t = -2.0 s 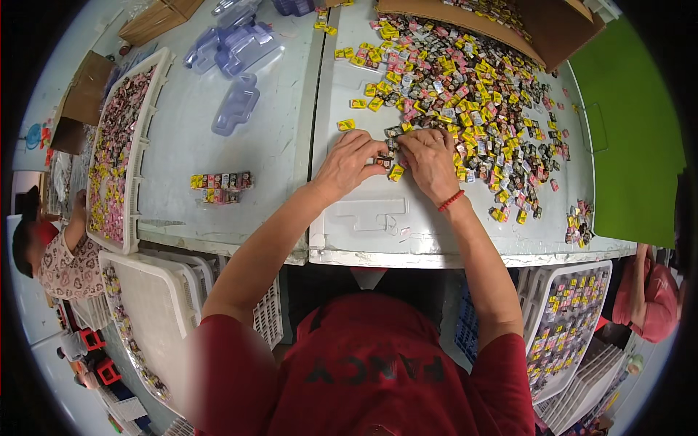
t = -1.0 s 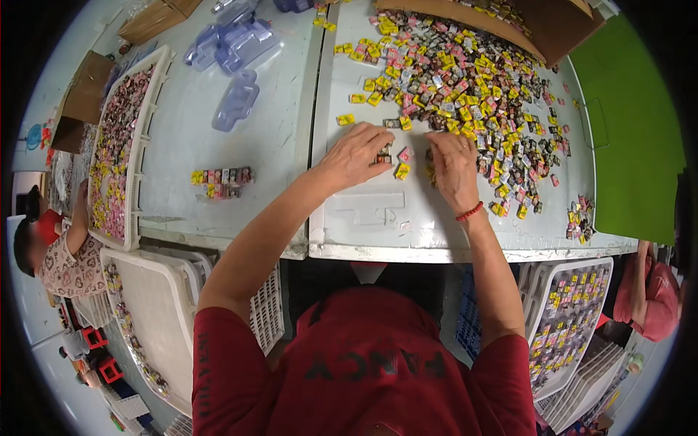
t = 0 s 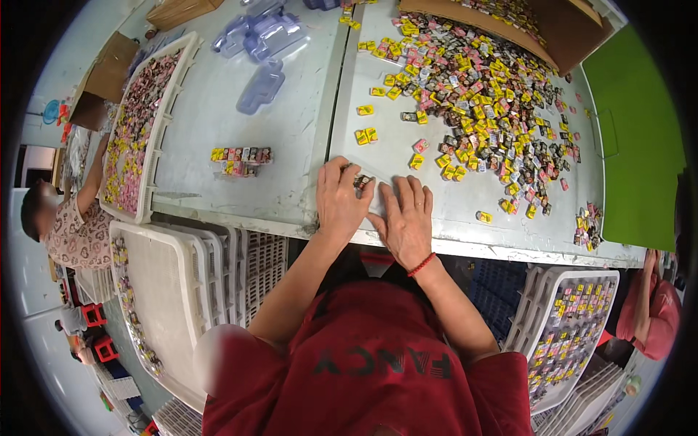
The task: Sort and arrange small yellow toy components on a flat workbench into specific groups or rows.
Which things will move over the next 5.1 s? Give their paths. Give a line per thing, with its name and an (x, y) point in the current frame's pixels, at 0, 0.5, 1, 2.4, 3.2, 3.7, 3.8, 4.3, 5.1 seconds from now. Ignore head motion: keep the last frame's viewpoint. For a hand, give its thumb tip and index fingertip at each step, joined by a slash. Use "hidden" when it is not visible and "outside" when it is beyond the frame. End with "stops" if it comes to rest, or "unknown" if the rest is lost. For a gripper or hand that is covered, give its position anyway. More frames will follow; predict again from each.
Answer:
bunch of black toy pieces: (361, 182) (364, 177) (352, 166) (352, 166) (352, 166) (352, 166) (352, 166) hidden hidden
pair of yellow toy pieces: (366, 136) (366, 136) (368, 135) (381, 130) (380, 176) (385, 192) (388, 190) stops
pink toy piece: (420, 145) (420, 145) (420, 144) hidden (403, 188) (394, 189) (396, 188) (398, 184) hidden
left hand: (369, 185)/(357, 168) (379, 198)/(354, 160) (368, 146)/(367, 122) (379, 138)/(382, 128) (378, 183)/(383, 170) (381, 199)/(388, 188) (384, 199)/(390, 187) (366, 198)/(371, 187) (376, 194)/(380, 180)
right hand: (373, 215)/(386, 184) (375, 218)/(388, 181) (428, 164)/(433, 148) (436, 109)/(430, 97) (403, 196)/(410, 183) (396, 196)/(398, 182) stops

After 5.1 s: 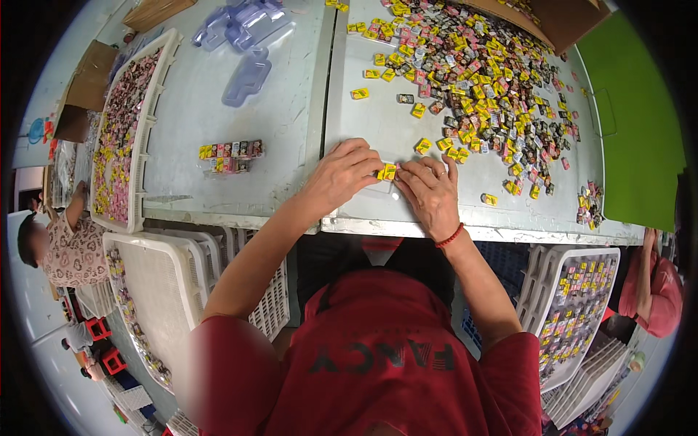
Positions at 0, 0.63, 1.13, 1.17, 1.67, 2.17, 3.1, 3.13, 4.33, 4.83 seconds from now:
left hand: (375, 182)/(379, 167) (377, 185)/(379, 174) (371, 184)/(371, 171) (370, 184)/(370, 168) (368, 176)/(369, 151) (390, 213)/(400, 168) (392, 204)/(398, 165) (393, 200)/(396, 157) (397, 178)/(399, 156) (392, 176)/(393, 167)

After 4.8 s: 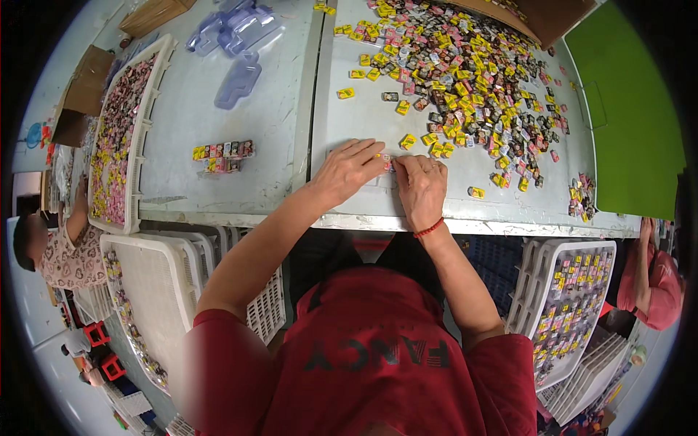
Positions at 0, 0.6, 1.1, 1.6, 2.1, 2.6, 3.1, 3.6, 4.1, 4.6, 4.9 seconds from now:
pink toy piece: (387, 163) (387, 163) (387, 163) (387, 163) (387, 163) hidden hidden hidden (391, 160) (381, 148) (383, 149)
white toy piece: (394, 162) (397, 161) (393, 166) (393, 166) hidden hidden hidden (399, 161) (403, 163) (392, 145) (395, 146)
yellow toy piece: (408, 141) (408, 141) (410, 146) (405, 137) (368, 160) (357, 173) (363, 174) (362, 172) (358, 171) (362, 175) (362, 176)
yellow toy piece: (430, 138) (430, 138) (428, 140) (413, 154) (395, 168) (383, 176) (371, 178) (369, 175) stops
black toy piece: (389, 97) (389, 97) (389, 97) (389, 97) (389, 97) (389, 97) (389, 97) (389, 97) (390, 92) (384, 162) (378, 165)
left hand: (379, 173)/(380, 163) (380, 194)/(383, 161) (404, 153)/(412, 142) (400, 143)/(405, 133) (360, 164)/(357, 151) (354, 183)/(354, 172) (355, 185)/(356, 176) (356, 189)/(359, 174) (357, 191)/(353, 153) (372, 190)/(362, 152) (372, 189)/(364, 152)
right hand: (399, 164)/(402, 161) (408, 166)/(408, 158) (431, 150)/(435, 135) (426, 136)/(434, 126) (400, 172)/(403, 160) (388, 181)/(390, 167) (375, 185)/(377, 175) (373, 196)/(372, 179) (398, 99)/(394, 91) (392, 169)/(394, 156) (387, 165)/(389, 157)

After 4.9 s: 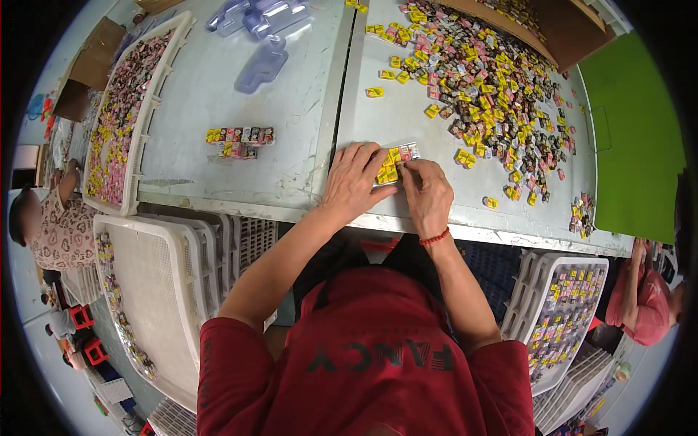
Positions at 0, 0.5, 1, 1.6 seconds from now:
left hand: (388, 191)/(385, 153) (386, 190)/(385, 154) (377, 178)/(368, 146) (337, 151)/(332, 134)
right hand: (406, 169)/(409, 161) (402, 175)/(401, 163) (428, 173)/(433, 158) (421, 163)/(419, 153)

